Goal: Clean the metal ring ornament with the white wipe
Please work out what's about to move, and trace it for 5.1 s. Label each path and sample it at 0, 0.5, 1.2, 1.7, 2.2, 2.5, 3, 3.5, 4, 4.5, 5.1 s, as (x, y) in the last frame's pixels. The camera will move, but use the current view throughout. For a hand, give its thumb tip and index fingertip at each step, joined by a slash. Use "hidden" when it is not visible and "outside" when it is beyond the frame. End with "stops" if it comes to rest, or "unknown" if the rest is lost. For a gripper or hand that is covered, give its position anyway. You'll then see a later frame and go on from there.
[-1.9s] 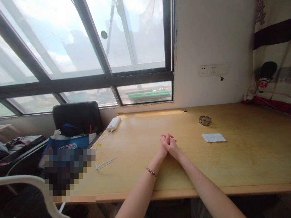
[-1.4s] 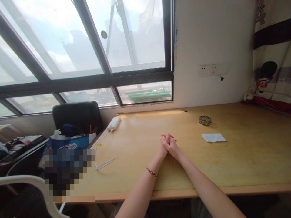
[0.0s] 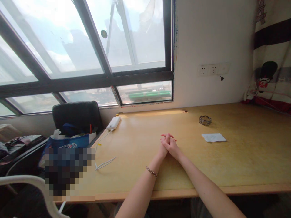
left hand: (169, 134)/(173, 138) (170, 134)/(173, 138) (169, 134)/(173, 138) (170, 133)/(173, 138) (169, 134)/(173, 138) (169, 134)/(173, 138) (169, 134)/(173, 138) (169, 134)/(173, 138) (169, 134)/(174, 138) (170, 136)/(173, 134) (180, 147)/(182, 146)
right hand: (163, 141)/(161, 136) (163, 141)/(161, 136) (163, 140)/(161, 136) (163, 140)/(161, 136) (163, 140)/(161, 136) (163, 140)/(161, 136) (163, 140)/(161, 136) (163, 140)/(161, 136) (163, 140)/(161, 136) (164, 141)/(164, 131) (199, 135)/(200, 134)

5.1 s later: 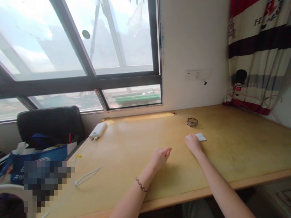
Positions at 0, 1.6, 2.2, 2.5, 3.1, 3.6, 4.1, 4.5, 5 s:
metal ring ornament: (192, 122) (191, 121) (133, 127) (119, 132) stops
white wipe: (197, 137) hidden (182, 145) (181, 146) (180, 145) (173, 144) (156, 147) (157, 149) (150, 151)
left hand: (169, 151)/(171, 151) (191, 125)/(192, 124) (130, 130)/(134, 129) (116, 135)/(121, 133) (117, 137)/(121, 136) (146, 139)/(144, 136) (152, 144)/(151, 144) (153, 144)/(153, 145) (145, 143)/(145, 144)
right hand: (187, 138)/(188, 137) (178, 136)/(175, 136) (183, 139)/(181, 140) (183, 140)/(181, 141) (183, 140)/(181, 140) (178, 140)/(177, 138) (165, 141)/(164, 144) (165, 142)/(165, 145) (165, 142)/(166, 145)

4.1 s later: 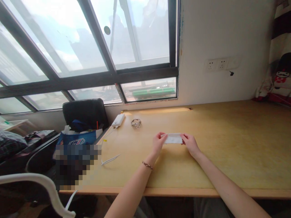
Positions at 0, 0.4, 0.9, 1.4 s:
white wipe: (173, 139) (174, 141) (167, 142) (155, 139)
left hand: (168, 136)/(166, 136) (168, 136)/(168, 137) (160, 134)/(160, 135) (161, 139)/(160, 137)

